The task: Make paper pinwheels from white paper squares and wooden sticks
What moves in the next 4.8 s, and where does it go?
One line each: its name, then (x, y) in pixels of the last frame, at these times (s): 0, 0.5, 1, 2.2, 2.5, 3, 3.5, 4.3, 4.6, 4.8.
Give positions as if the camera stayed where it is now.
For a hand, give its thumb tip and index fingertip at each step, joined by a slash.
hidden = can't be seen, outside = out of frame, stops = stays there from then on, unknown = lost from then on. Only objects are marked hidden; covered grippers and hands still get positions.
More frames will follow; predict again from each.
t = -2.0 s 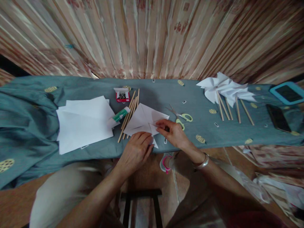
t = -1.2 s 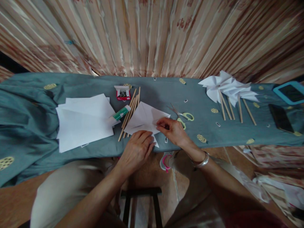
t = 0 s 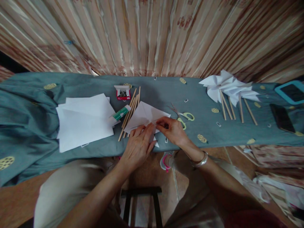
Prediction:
white paper square folded into a pinwheel: (149, 120) (149, 119) (149, 119) (147, 121) (147, 121) (154, 123) (156, 131) stops
left hand: (155, 141)/(154, 125) (155, 140)/(154, 125) (155, 141)/(154, 126) (151, 148)/(152, 136) (148, 143)/(151, 138) (136, 140)/(146, 130) (129, 132)/(140, 123) (152, 141)/(157, 135) stops
right hand: (158, 126)/(156, 124) (157, 126)/(156, 124) (157, 126)/(156, 124) (164, 117)/(161, 114) (164, 113)/(160, 109) (172, 124)/(172, 122) (176, 147)/(171, 136) (171, 138)/(166, 139) (166, 135)/(161, 130) (164, 133)/(160, 127)

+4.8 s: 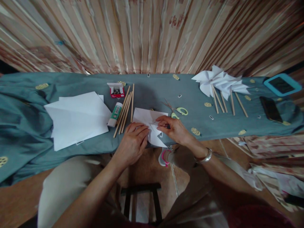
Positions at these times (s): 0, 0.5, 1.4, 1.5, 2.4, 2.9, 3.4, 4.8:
left hand: (147, 137)/(152, 130) (142, 133)/(148, 124) (147, 133)/(150, 118) (146, 133)/(150, 117) (150, 132)/(152, 120) (149, 131)/(149, 117) (147, 149)/(149, 144) (152, 137)/(139, 120)
right hand: (158, 128)/(155, 123) (157, 127)/(154, 122) (157, 127)/(153, 122) (157, 127)/(153, 122) (158, 128)/(153, 122) (157, 128)/(153, 121) (162, 112)/(159, 106) (167, 113)/(163, 112)

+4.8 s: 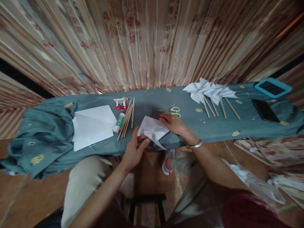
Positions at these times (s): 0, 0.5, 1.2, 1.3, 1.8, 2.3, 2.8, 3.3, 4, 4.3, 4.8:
left hand: (148, 138)/(138, 126) (148, 122)/(141, 109) (140, 120)/(138, 109) (142, 123)/(144, 117) (140, 124)/(146, 123) (140, 125)/(145, 122) (140, 125)/(146, 120) (141, 127)/(148, 124) (145, 135)/(153, 126) stops
right hand: (161, 119)/(158, 119) (174, 130)/(173, 138) (168, 144)/(160, 132) (165, 147)/(158, 135) (160, 139)/(158, 140) (158, 136)/(155, 133) stops

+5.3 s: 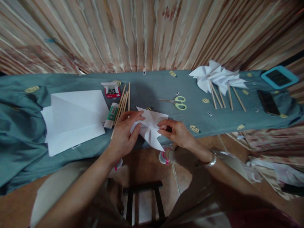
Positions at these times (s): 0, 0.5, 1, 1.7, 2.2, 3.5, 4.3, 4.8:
white paper square folded into a pinwheel: (150, 127) (150, 127) (151, 127) (158, 119) (156, 119) (152, 125) stops
left hand: (141, 124)/(146, 117) (145, 137)/(141, 120) (147, 133)/(136, 107) (151, 119)/(145, 94) (147, 115)/(139, 90) (151, 132)/(149, 104) (140, 124)/(143, 121) (139, 124)/(145, 111)
right hand: (159, 130)/(157, 127) (160, 114)/(156, 107) (169, 120)/(171, 128) (173, 141)/(166, 119) (179, 122)/(173, 111) (158, 144)/(157, 145) (156, 131)/(156, 125) (157, 130)/(157, 129)

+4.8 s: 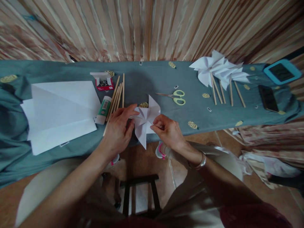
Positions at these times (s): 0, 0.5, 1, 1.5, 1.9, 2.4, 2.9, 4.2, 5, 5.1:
left hand: (133, 121)/(139, 107) (141, 125)/(149, 107) (144, 127)/(154, 111) (146, 127)/(156, 112) (146, 126)/(155, 112) (146, 120)/(152, 107) (134, 110)/(134, 92) (90, 95)/(75, 76) (100, 104)/(100, 93) (103, 104)/(103, 95)
right hand: (153, 127)/(153, 125) (153, 126)/(154, 125) (154, 126)/(153, 125) (155, 125)/(153, 124) (155, 127)/(154, 130) (153, 127)/(153, 129) (150, 126)/(148, 125) (146, 97)/(146, 99) (131, 99)/(128, 98) (131, 98)/(127, 97)

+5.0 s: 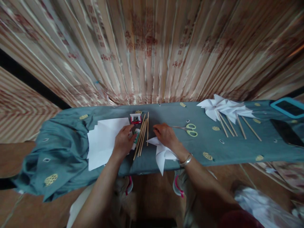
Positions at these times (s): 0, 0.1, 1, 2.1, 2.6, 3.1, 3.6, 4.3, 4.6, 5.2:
left hand: (135, 134)/(135, 126) (136, 134)/(136, 127) (136, 134)/(141, 128) (141, 128)/(139, 120) (128, 123)/(130, 116) (120, 124)/(122, 115) (116, 126)/(119, 117) (118, 125)/(121, 117) (118, 125)/(121, 117) (150, 136)/(151, 134)
right hand: (155, 130)/(152, 129) (155, 130)/(152, 129) (155, 129)/(153, 128) (170, 125)/(167, 123) (169, 127)/(165, 125) (139, 121)/(139, 123) (136, 120)/(137, 119) (138, 120)/(137, 120) (138, 119)/(137, 120) (150, 135)/(152, 137)

